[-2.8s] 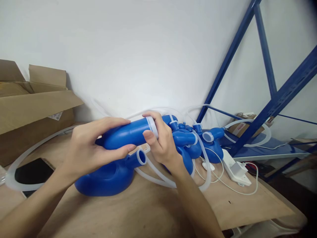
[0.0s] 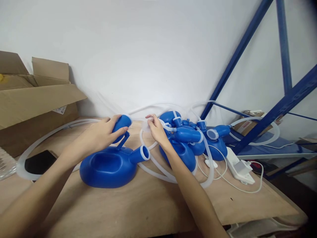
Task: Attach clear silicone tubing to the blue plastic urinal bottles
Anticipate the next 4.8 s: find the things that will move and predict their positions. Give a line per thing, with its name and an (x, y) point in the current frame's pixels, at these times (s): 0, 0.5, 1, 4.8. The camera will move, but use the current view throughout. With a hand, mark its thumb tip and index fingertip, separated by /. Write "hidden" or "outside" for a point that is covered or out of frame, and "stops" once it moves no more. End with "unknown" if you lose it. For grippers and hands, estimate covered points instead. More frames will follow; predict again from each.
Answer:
blue urinal cup with handle and clear lid: (121, 126) (123, 131) (121, 138) (115, 140)
blue plastic urinal bottle: (109, 168) (109, 170) (103, 186) (115, 169)
coiled clear silicone tube with cap: (163, 171) (160, 178) (161, 173) (167, 173)
left hand: (127, 128)/(122, 117) (126, 134)/(122, 124) (124, 142)/(120, 137) (106, 154)/(117, 121)
right hand: (149, 121)/(144, 119) (131, 143)/(130, 149) (133, 140)/(136, 147) (143, 134)/(144, 144)

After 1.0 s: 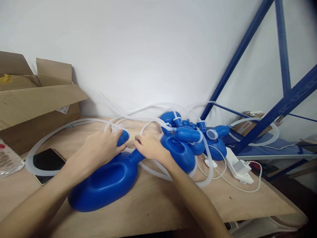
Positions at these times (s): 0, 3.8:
blue urinal cup with handle and clear lid: (122, 138) (116, 140)
blue plastic urinal bottle: (105, 183) (116, 166)
left hand: (125, 141)/(121, 136) (108, 152)/(118, 121)
right hand: (134, 140)/(137, 146) (144, 133)/(145, 143)

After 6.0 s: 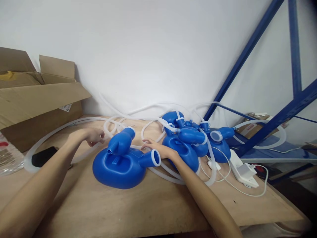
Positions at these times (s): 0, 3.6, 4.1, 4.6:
long clear silicone tube with cap: hidden (216, 169) (214, 137) (203, 148)
right hand: (146, 156)/(140, 150) (177, 129)/(178, 119) (158, 128)/(164, 111) unknown

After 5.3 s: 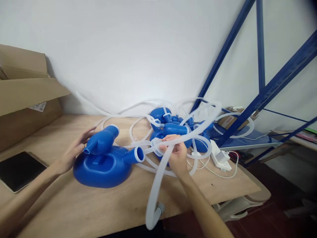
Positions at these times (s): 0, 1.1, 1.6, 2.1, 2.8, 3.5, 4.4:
blue urinal cup with handle and clear lid: (102, 141) (97, 141) (99, 142) (100, 142) (99, 141) (96, 144) (97, 145)
blue plastic urinal bottle: (103, 167) (104, 169) (105, 170) (106, 170) (104, 169) (88, 171) (89, 172)
long clear silicone tube with cap: (167, 155) (153, 137) (152, 137) (153, 136) (155, 169) (151, 181) (149, 138)
left hand: (85, 141)/(95, 126) (97, 159)/(99, 154) (94, 159)/(94, 161) (94, 161)/(104, 149) (94, 156)/(93, 145) (125, 161)/(122, 147) (125, 160)/(126, 151)
right hand: (159, 143)/(167, 141) (134, 148)/(132, 149) (132, 155)/(130, 152) (136, 153)/(133, 151) (134, 139)/(134, 140) (127, 156)/(131, 144) (124, 154)/(131, 144)

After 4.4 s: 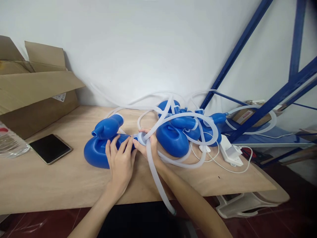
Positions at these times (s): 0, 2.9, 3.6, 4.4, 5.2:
blue urinal cup with handle and clear lid: (108, 128) (92, 121) (95, 124) (98, 124) (98, 125)
blue plastic urinal bottle: (102, 153) (95, 146) stops
long clear silicone tube with cap: (156, 127) (192, 169) (186, 164) stops
left hand: (133, 146)/(134, 138) (47, 133)/(53, 132) (66, 132)/(66, 132) (77, 128)/(75, 129) (90, 123)/(86, 128)
right hand: (132, 140)/(138, 132) (97, 126)/(95, 108) (95, 137)/(91, 115) stops

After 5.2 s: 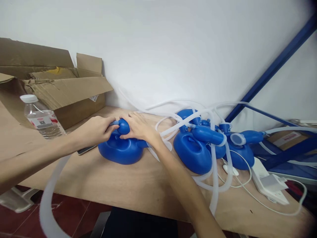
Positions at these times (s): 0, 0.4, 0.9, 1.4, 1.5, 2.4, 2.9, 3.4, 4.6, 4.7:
long clear silicone tube with cap: (215, 188) (213, 184) (214, 182) (217, 184) (217, 184) (218, 186) (218, 186) (223, 188) hidden hidden
left hand: (118, 125)/(114, 128) (112, 129)/(113, 127) (113, 131)/(113, 124) (110, 131)/(117, 125) (109, 132)/(119, 127) (112, 129)/(109, 124) (113, 128)/(115, 124) (118, 123)/(112, 135) unknown

